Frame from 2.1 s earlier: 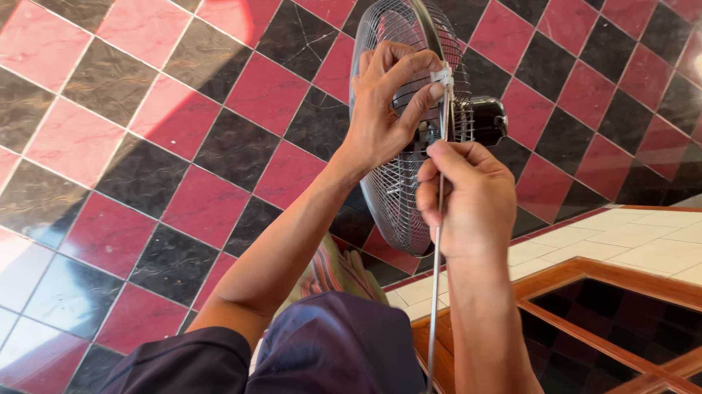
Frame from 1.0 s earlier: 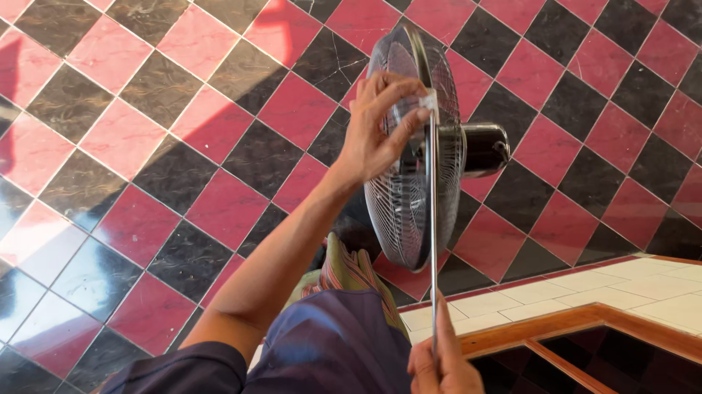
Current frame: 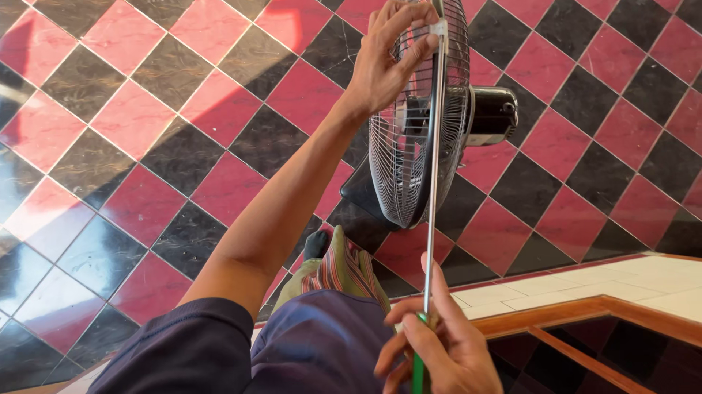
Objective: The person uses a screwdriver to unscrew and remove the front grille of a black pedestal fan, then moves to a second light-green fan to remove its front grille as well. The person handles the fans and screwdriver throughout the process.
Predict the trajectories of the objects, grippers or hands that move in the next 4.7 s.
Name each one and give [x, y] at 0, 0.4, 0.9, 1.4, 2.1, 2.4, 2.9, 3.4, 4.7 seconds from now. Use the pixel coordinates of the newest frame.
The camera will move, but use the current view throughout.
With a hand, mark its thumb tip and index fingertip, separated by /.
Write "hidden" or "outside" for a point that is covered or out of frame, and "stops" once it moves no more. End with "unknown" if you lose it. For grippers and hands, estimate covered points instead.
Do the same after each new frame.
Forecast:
long screwdriver with green handle: [432, 224] [445, 220] [452, 227] [435, 218] [425, 224] [432, 225] [433, 230] [436, 225] [433, 219]
right hand: [408, 321]/[429, 266] [426, 317]/[446, 276] [442, 312]/[442, 275] [413, 311]/[426, 288] [420, 304]/[413, 276] [413, 308]/[420, 286] [454, 306]/[417, 286] [438, 297]/[422, 269] [411, 294]/[412, 263]

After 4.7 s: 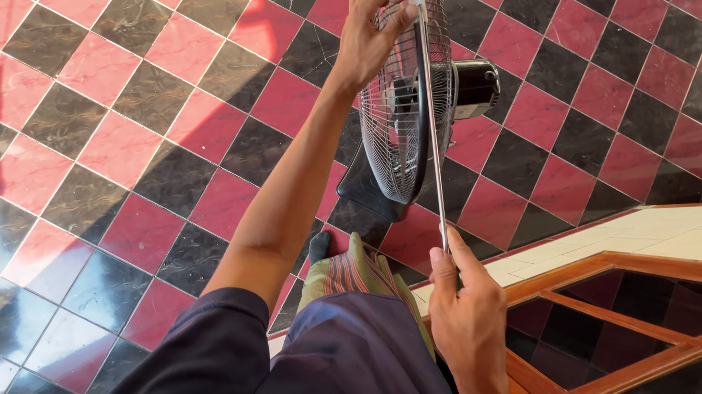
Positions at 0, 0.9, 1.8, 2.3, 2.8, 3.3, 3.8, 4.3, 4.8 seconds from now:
long screwdriver with green handle: [438, 181] [455, 188] [472, 180] [432, 181] [434, 179] [442, 176] [436, 177] [436, 186] [451, 183]
left hand: [414, 12]/outside [419, 21]/[411, 6] [411, 17]/outside [414, 12]/outside [414, 13]/outside [412, 6]/outside [415, 18]/outside stops
right hand: [429, 253]/[423, 227] [451, 244]/[430, 223] [518, 245]/[473, 233] [429, 254]/[421, 232] [432, 258]/[430, 235] [460, 220]/[425, 195] [426, 128]/[416, 134] [431, 107]/[423, 105] [436, 77]/[422, 86]

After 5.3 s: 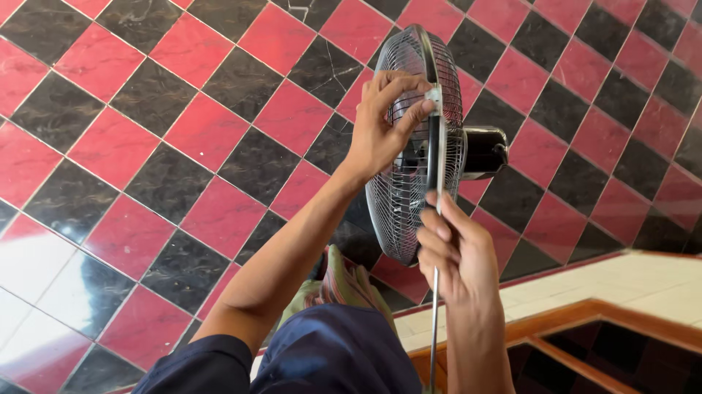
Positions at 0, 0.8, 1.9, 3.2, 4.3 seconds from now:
long screwdriver with green handle: [437, 268] [358, 241] [330, 233] [394, 292] [416, 274]
black pedestal fan: [422, 151] [416, 156] [416, 156] [401, 160] [390, 162]
left hand: [432, 106]/[427, 88] [378, 169]/[385, 188] [352, 131]/[360, 153] [390, 107]/[413, 100] [375, 105]/[408, 106]
right hand: [451, 199]/[432, 200] [354, 264]/[348, 248] [337, 330]/[322, 299] [408, 393]/[379, 348] [481, 341]/[467, 316]

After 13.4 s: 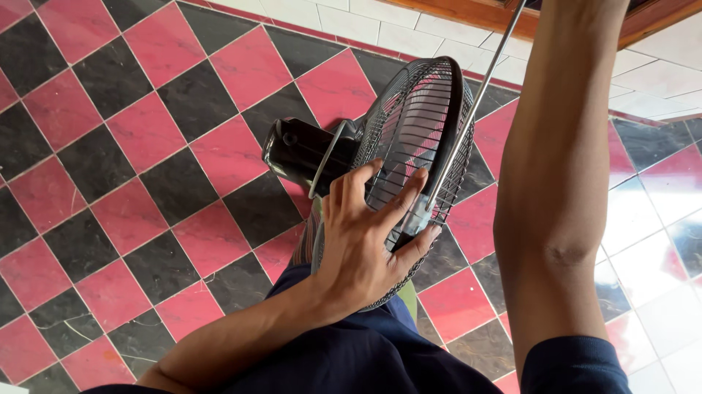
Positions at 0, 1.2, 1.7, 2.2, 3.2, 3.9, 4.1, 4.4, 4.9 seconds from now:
long screwdriver with green handle: hidden hidden hidden [515, 33] [455, 21] [502, 101] [532, 118] [551, 139] [511, 95]
black pedestal fan: [384, 175] [385, 178] [385, 183] [393, 231] [402, 218] [399, 213] [396, 206] [395, 216] [395, 210]
left hand: [433, 231]/[423, 172] [435, 228]/[427, 170] [438, 231]/[422, 177] [441, 235]/[416, 211] [393, 195]/[348, 244] [372, 139]/[359, 262] [376, 153]/[349, 267] [379, 169]/[335, 285] [380, 151]/[335, 267]

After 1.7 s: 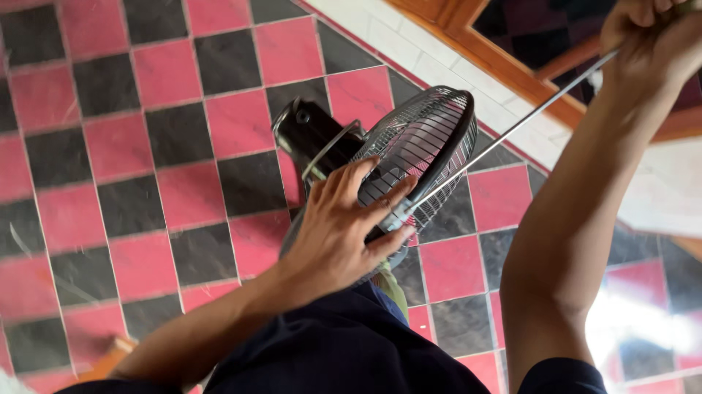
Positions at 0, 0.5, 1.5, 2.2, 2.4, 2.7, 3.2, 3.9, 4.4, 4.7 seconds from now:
long screwdriver with green handle: hidden [532, 93] [484, 63] [501, 141] [522, 163] [532, 184] [511, 136] [524, 117] [524, 116] [541, 121]
black pedestal fan: [375, 175] [368, 221] [380, 216] [379, 212] [378, 206] [374, 215] [377, 209] [378, 199] [378, 197] [378, 190]
left hand: [409, 235]/[410, 180] [410, 239]/[394, 210] [379, 193]/[323, 220] [378, 134]/[327, 243] [377, 151]/[316, 244] [374, 166]/[297, 256] [381, 150]/[304, 239] [376, 143]/[305, 236] [376, 140]/[311, 232] [370, 143]/[307, 238]

